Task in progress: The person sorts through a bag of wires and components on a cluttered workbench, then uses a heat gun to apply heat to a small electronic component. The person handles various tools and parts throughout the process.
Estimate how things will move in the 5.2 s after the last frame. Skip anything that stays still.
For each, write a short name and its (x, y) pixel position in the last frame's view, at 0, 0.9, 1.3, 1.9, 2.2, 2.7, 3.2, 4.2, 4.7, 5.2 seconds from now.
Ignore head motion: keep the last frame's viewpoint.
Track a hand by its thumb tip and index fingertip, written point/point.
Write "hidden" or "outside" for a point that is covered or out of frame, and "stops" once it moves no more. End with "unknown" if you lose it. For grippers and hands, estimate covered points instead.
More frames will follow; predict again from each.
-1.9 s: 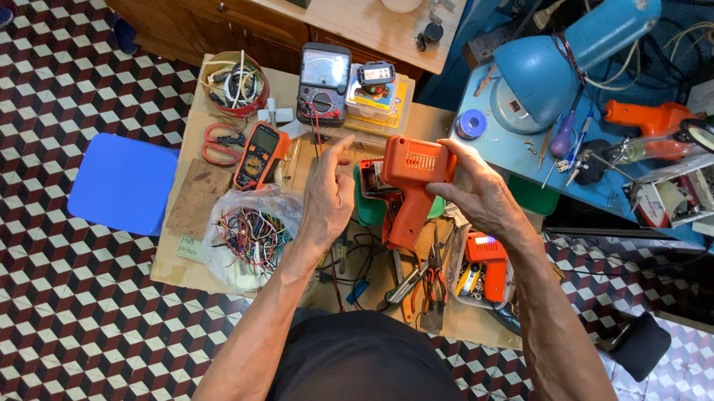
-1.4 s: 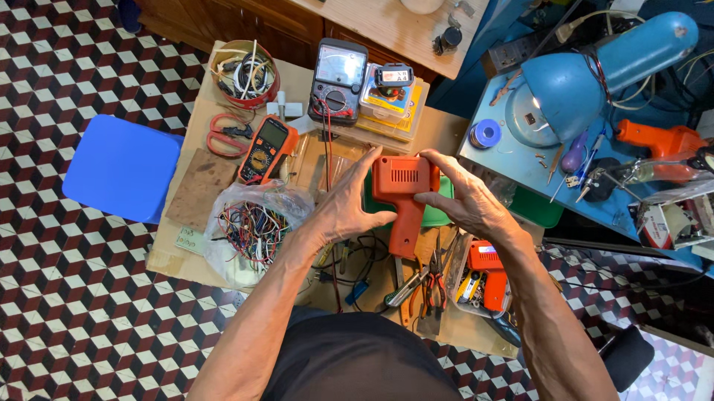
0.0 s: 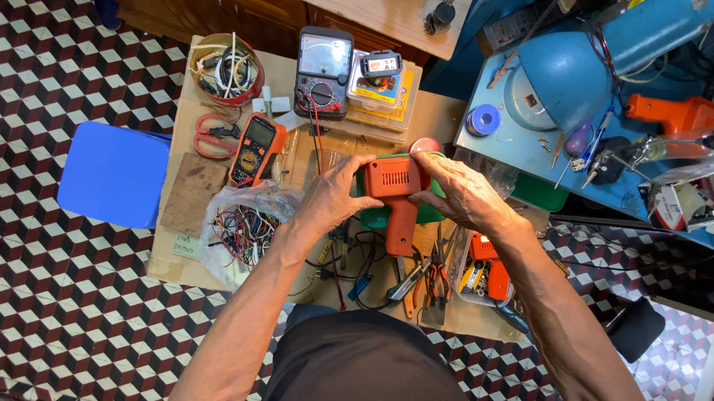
orange soldering gun body with metal tip: (398, 197) (411, 196) (407, 196) (409, 199) (408, 199) (409, 193) (412, 193) (407, 199) (408, 193) (404, 202)
left hand: (380, 205)/(371, 156) (392, 202)/(402, 149) (389, 204)/(400, 154) (391, 207)/(397, 161) (392, 205)/(397, 163) (389, 199)/(400, 150) (394, 203)/(404, 155) (391, 205)/(400, 154) (390, 199)/(403, 149) (388, 210)/(401, 163)
right hand: (414, 201)/(418, 153) (448, 221)/(435, 217) (415, 243)/(396, 233) (413, 243)/(391, 239) (415, 249)/(387, 245) (398, 263)/(396, 237) (398, 238)/(394, 233) (395, 254)/(403, 232) (391, 255)/(383, 248) (410, 235)/(406, 232)

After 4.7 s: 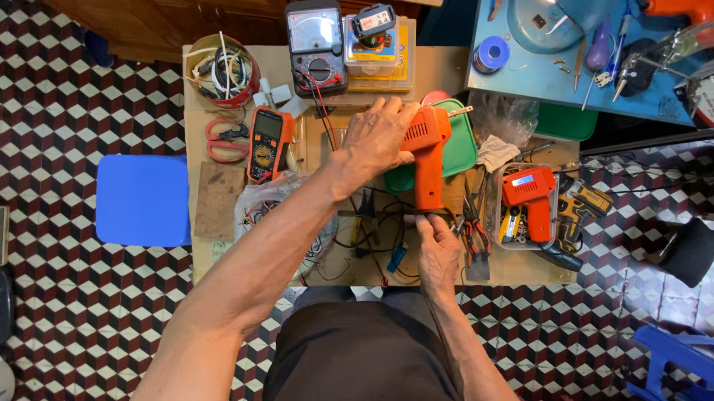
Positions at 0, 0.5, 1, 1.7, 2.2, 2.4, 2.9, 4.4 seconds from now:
orange vented soldering gun casing half: (428, 146) (427, 157) (427, 153) (425, 152) (443, 142) (455, 146) (478, 172) (475, 186)
orange soldering gun body with metal tip: (428, 148) (426, 160) (426, 155) (424, 152) (441, 140) (451, 138) (468, 155) (466, 169)
left hand: (410, 160)/(415, 105) (409, 172)/(415, 121) (394, 173)/(413, 103) (418, 150)/(398, 100) (439, 139)/(418, 119) (453, 137)/(422, 100) (501, 174)/(455, 124) (486, 210)/(444, 155)
right hand: (421, 217)/(411, 214) (438, 192)/(432, 192) (434, 183)/(430, 184) (434, 179)/(426, 189) (453, 177)/(445, 180) (468, 183)/(462, 181) (478, 195)/(459, 178) (498, 199)/(475, 157)

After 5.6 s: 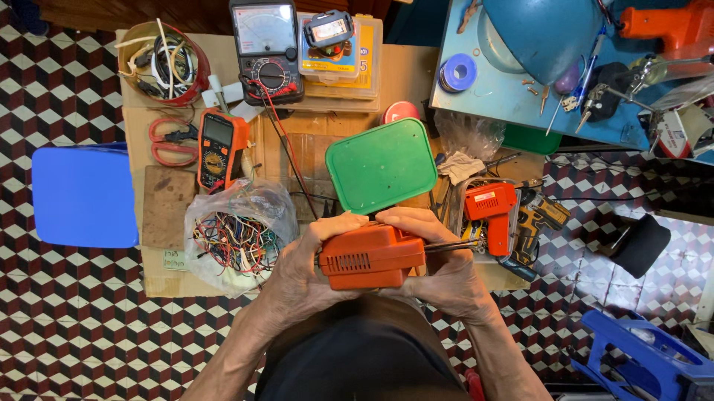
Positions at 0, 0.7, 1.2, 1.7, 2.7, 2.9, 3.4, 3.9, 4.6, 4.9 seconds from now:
orange vented soldering gun casing half: (371, 267) (375, 268) (381, 269) (383, 242) (357, 222) (371, 213) (388, 218) (390, 219) (400, 216) (407, 202)
orange soldering gun body with metal tip: (371, 245) (375, 248) (380, 248) (379, 226) (358, 213) (371, 205) (388, 211) (390, 215) (400, 212) (407, 197)
left hand: (371, 291)/(352, 224) (371, 289)/(354, 226) (380, 294)/(360, 227) (374, 273)/(356, 224) (335, 233)/(341, 207) (351, 228)/(350, 203) (371, 238)/(363, 214) (371, 235)/(374, 215) (380, 226)/(386, 214) (388, 219)/(386, 204)
right hand: (382, 293)/(392, 225) (383, 296)/(395, 231) (390, 298)/(403, 226) (387, 251)/(395, 208) (509, 173)/(464, 182) (450, 239)/(423, 236) (380, 250)/(375, 228) (383, 250)/(376, 233) (390, 245)/(386, 230) (396, 232)/(391, 216)

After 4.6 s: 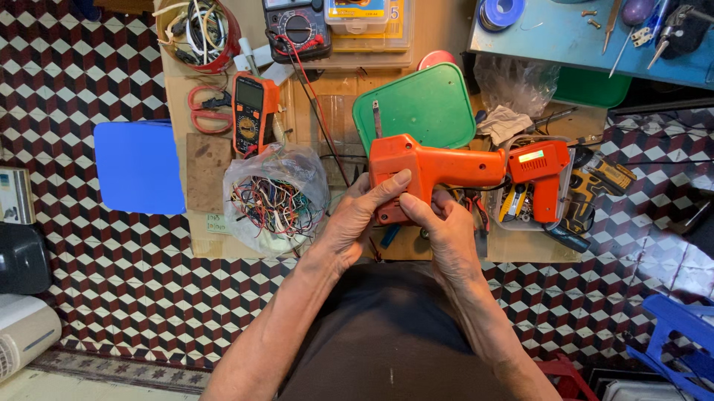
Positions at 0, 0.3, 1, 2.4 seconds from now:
orange vented soldering gun casing half: (422, 170) (430, 154) (438, 142) (445, 150)
orange soldering gun body with metal tip: (422, 166) (430, 149) (437, 136) (431, 135)
left hand: (398, 178)/(407, 170) (406, 170)/(408, 160) (388, 202)/(416, 188) (442, 158)/(420, 98)
right hand: (411, 201)/(408, 189) (417, 185)/(413, 172) (442, 180)/(424, 165) (493, 151)/(485, 151)

